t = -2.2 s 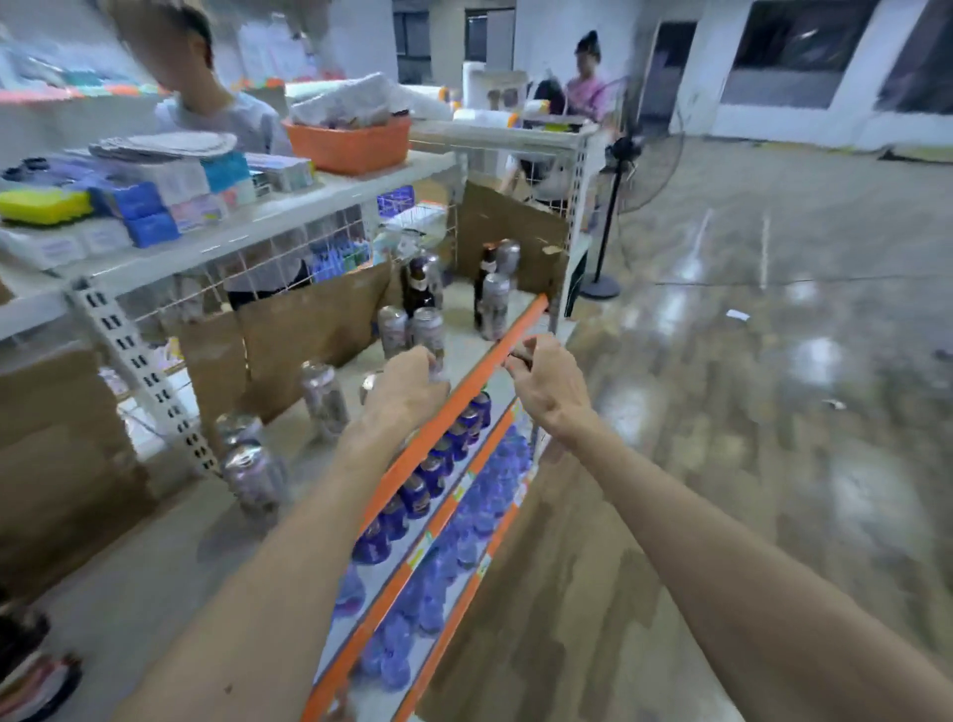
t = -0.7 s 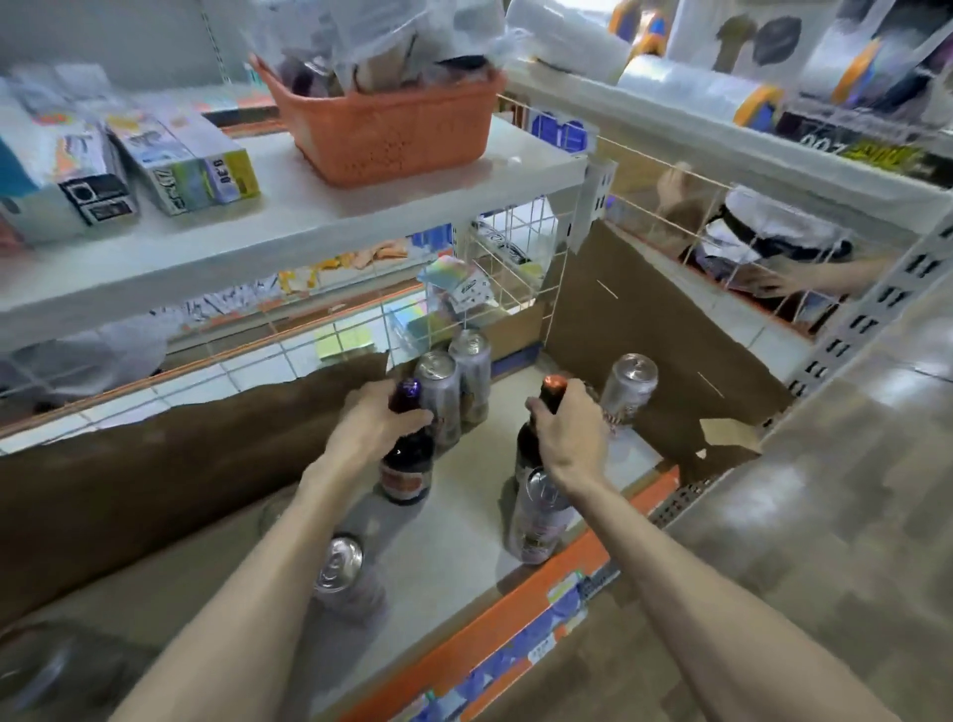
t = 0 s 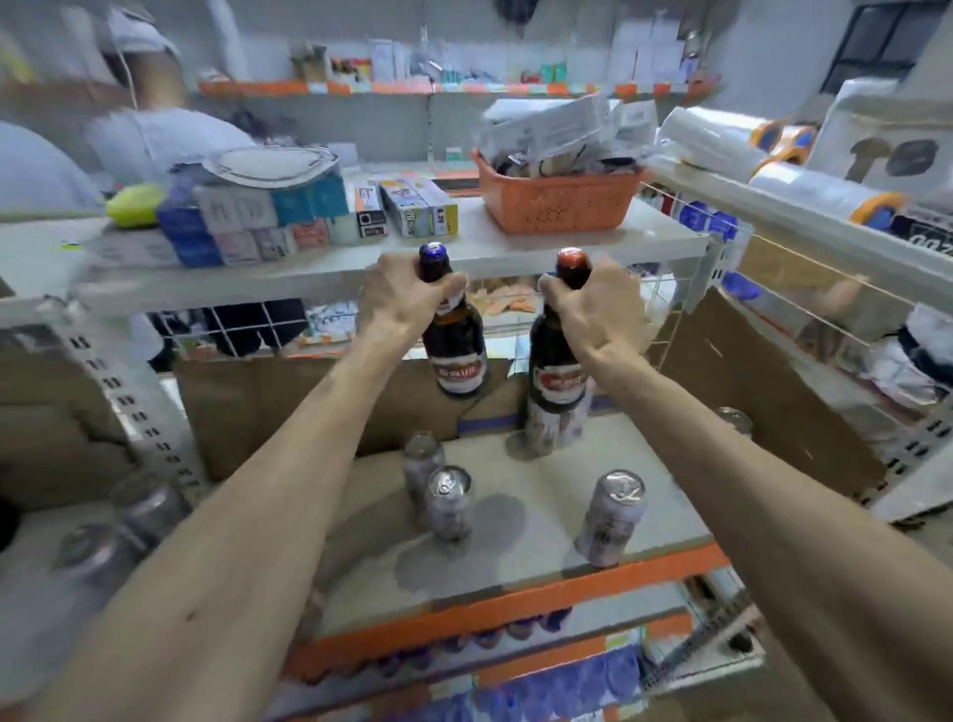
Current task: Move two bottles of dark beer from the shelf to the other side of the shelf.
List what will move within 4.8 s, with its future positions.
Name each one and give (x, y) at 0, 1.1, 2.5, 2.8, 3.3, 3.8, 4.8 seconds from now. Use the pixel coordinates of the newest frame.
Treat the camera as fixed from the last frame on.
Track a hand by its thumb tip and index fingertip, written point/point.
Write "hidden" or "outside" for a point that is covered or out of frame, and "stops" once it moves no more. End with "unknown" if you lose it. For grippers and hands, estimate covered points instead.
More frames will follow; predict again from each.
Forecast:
dark beer bottle with blue cap: (453, 336) outside outside outside outside outside outside
dark beer bottle with orange cap: (558, 348) outside outside outside outside outside outside
left hand: (467, 269)/(445, 283) outside outside outside outside outside outside
right hand: (546, 271)/(568, 277) outside outside outside outside outside outside

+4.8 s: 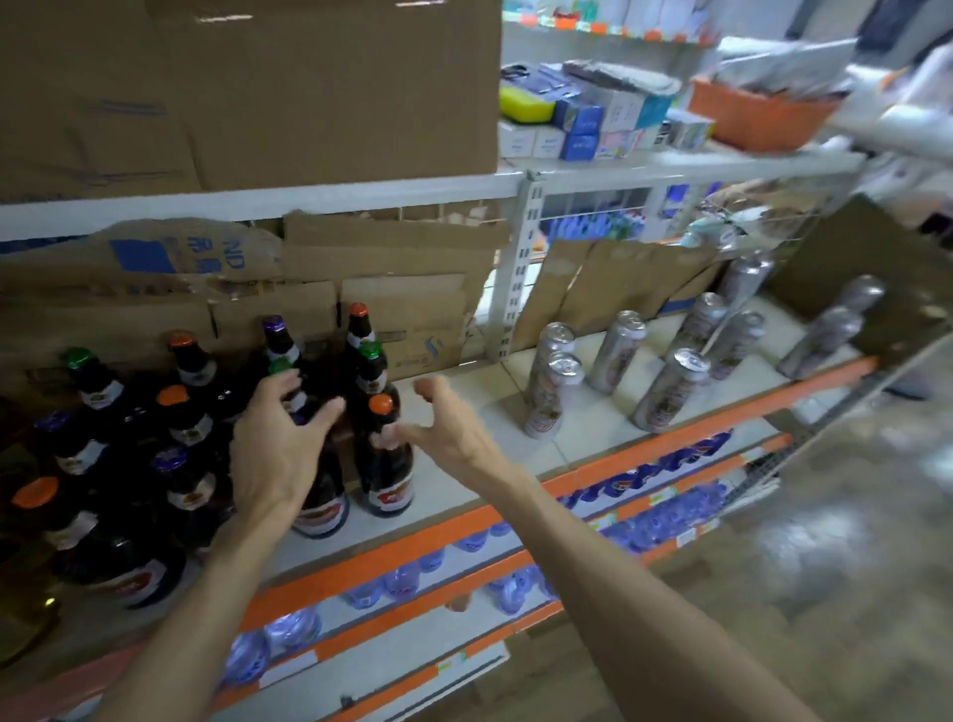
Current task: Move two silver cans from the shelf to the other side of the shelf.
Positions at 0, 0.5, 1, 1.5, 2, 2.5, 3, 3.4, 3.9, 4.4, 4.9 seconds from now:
silver can: (551, 353) (551, 353) (549, 354) (548, 356) (546, 348) (473, 323) (444, 330) (429, 354) (424, 359) stops
silver can: (616, 351) (616, 351) (616, 351) (608, 352) (608, 348) (523, 296) (497, 310) (472, 351) (463, 355) stops
left hand: (341, 400)/(300, 370) (671, 381)/(664, 376) (634, 331)/(629, 327) (571, 355)/(548, 333) (573, 339)/(554, 322) (512, 288)/(465, 277) (481, 288)/(442, 292) (460, 323)/(430, 327) (450, 333)/(411, 322) (437, 334)/(415, 314) (438, 333)/(411, 312)
right hand: (383, 429)/(418, 385) (776, 393)/(784, 393) (726, 348)/(731, 344) (616, 335)/(627, 320) (626, 337)/(627, 327) (540, 274)/(549, 261) (506, 283)/(517, 268) (480, 328)/(483, 321) (463, 346)/(467, 311) (472, 334)/(473, 315) (473, 334)/(477, 313)

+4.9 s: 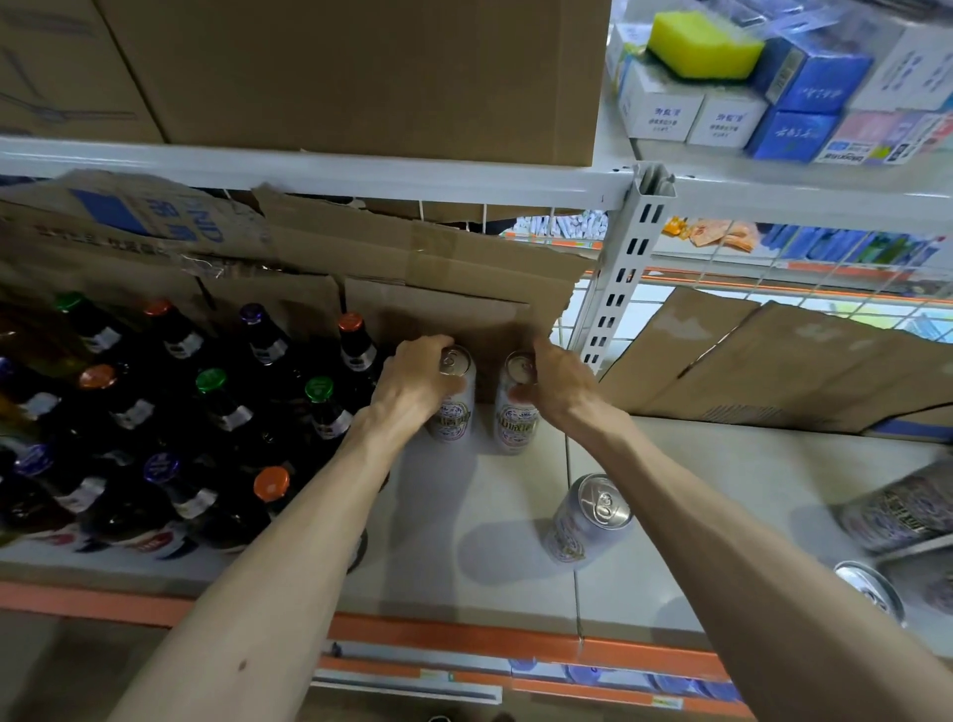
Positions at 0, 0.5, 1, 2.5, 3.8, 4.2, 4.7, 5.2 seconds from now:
silver can: (517, 400) (516, 398) (520, 402) (522, 373) stops
silver can: (862, 592) (862, 592) (862, 592) (862, 592) (862, 592) (862, 592) (821, 627) (812, 623)
left hand: (463, 379)/(447, 337) (466, 382)/(449, 339) (466, 381)/(448, 335) (657, 439)/(639, 421) outside outside/(630, 689) (619, 555)/(592, 476) (615, 541)/(591, 483)
right hand: (512, 395)/(534, 366) (527, 393)/(533, 361) (524, 390)/(536, 364) (799, 468)/(834, 468) outside outside (794, 613)/(849, 580) (772, 592)/(822, 574)

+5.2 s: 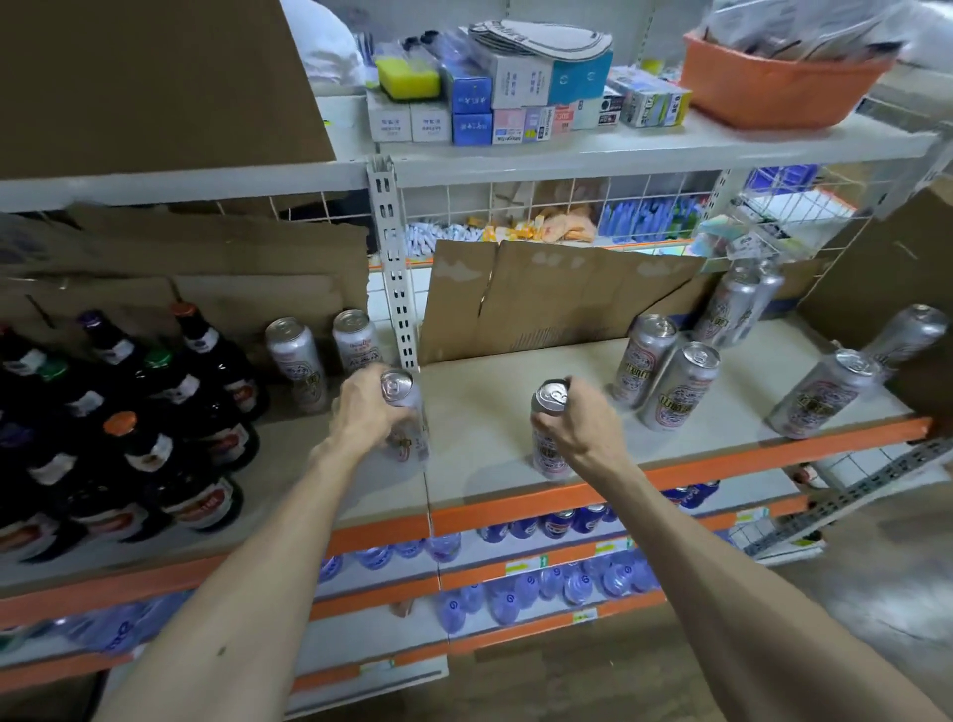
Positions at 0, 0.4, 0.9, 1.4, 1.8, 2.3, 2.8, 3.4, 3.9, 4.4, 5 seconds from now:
silver can: (404, 415) (233, 418) (261, 403) (290, 405) (286, 400) (286, 400) (290, 400) (288, 401) (288, 400) (286, 400) (288, 387)
silver can: (552, 430) (324, 386) (330, 382) (340, 394) (344, 392) (346, 391) (349, 390) (350, 388) (350, 388) (350, 388) (359, 388)
left hand: (416, 412)/(396, 380) (250, 395)/(196, 387) (270, 390)/(246, 369) (294, 397)/(284, 370) (294, 391)/(284, 371) (298, 398)/(280, 367) (295, 384)/(281, 355) (299, 386)/(275, 359) (300, 389)/(277, 360) (292, 391)/(283, 359) (436, 324)/(422, 298)
right hand: (524, 417)/(555, 399) (307, 373)/(335, 353) (307, 367)/(332, 337) (327, 387)/(344, 351) (330, 389)/(349, 354) (334, 388)/(352, 354) (337, 387)/(357, 359) (349, 386)/(351, 358) (346, 385)/(351, 345) (345, 382)/(360, 358) (447, 342)/(463, 323)

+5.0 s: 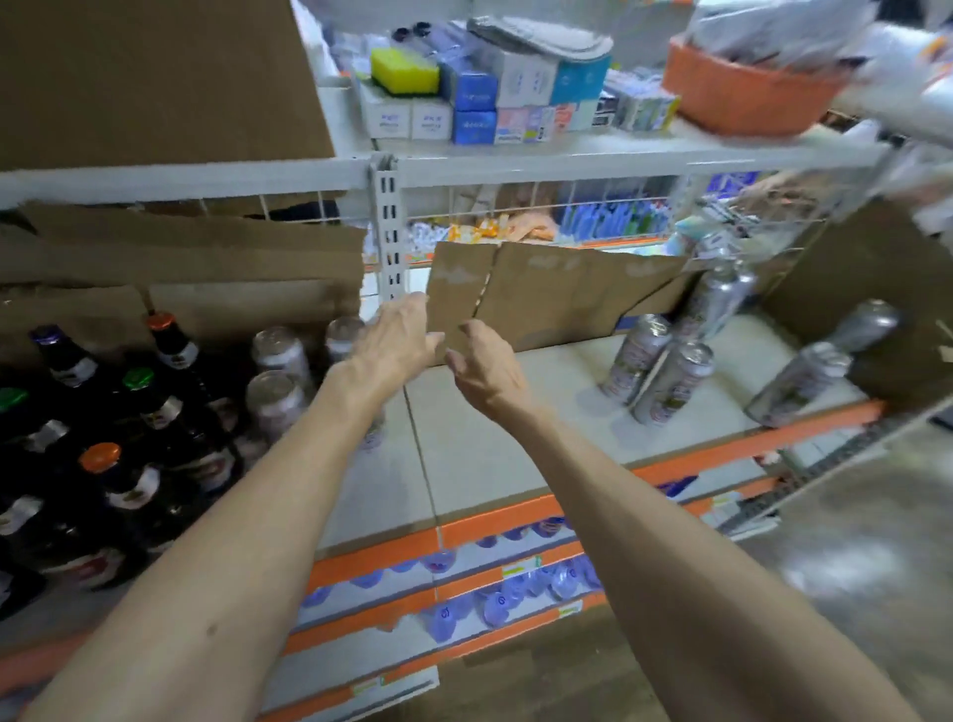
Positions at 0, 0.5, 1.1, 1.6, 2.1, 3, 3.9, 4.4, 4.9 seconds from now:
silver can: (636, 359) (636, 359) (636, 354) (632, 349) (514, 400) (240, 471) (268, 484) stops
silver can: (673, 381) (673, 381) (665, 380) (667, 369) (564, 397) (322, 446) (351, 465) stops
left hand: (440, 333)/(422, 306) (699, 385)/(690, 371) (659, 341)/(645, 316) (659, 333)/(650, 316) (526, 380)/(511, 347) (237, 449)/(232, 410) (282, 474)/(272, 420) (281, 471)/(264, 439) (283, 469)/(254, 438)
right hand: (452, 350)/(465, 330) (804, 409)/(827, 401) (681, 361)/(703, 356) (685, 328)/(693, 343) (564, 376)/(581, 372) (289, 430)/(309, 412) (337, 457)/(353, 422) (328, 464)/(347, 425) (338, 465)/(344, 419)

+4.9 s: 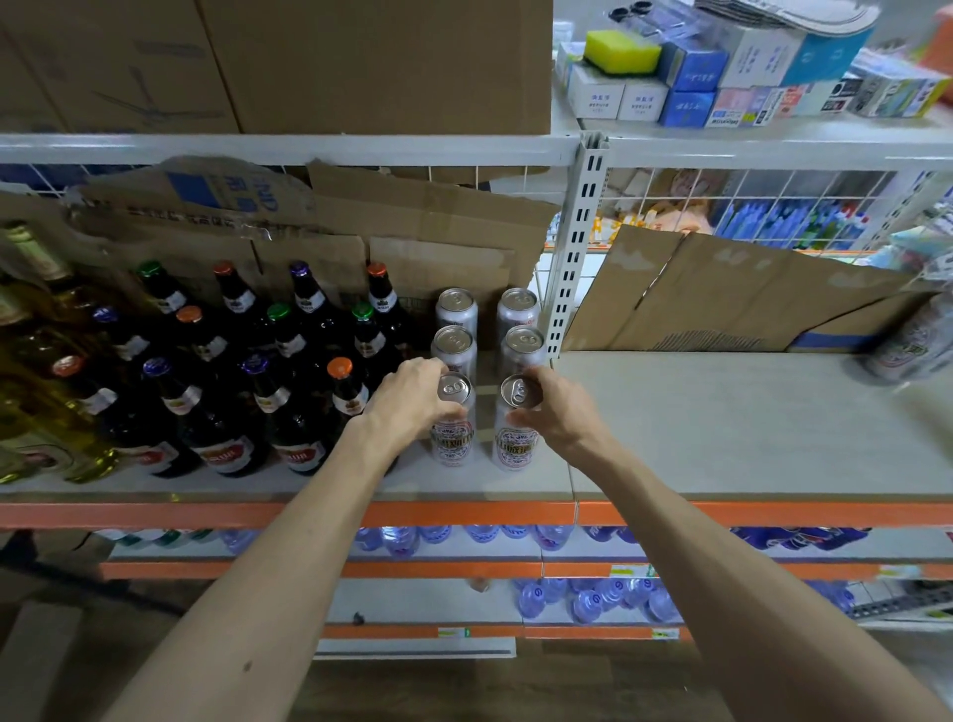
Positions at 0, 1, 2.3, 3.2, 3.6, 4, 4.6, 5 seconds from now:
silver can: (453, 421) (451, 423) (452, 425) (465, 402) hidden hidden hidden hidden
silver can: (517, 424) (518, 423) (519, 422) (545, 447) hidden hidden hidden hidden
left hand: (468, 411)/(444, 380) (462, 416)/(448, 381) (467, 410)/(445, 377) (639, 357)/(627, 335) outside outside outside outside
right hand: (511, 419)/(520, 379) (524, 419)/(520, 374) (522, 418)/(527, 374) (663, 396)/(686, 374) outside outside outside outside

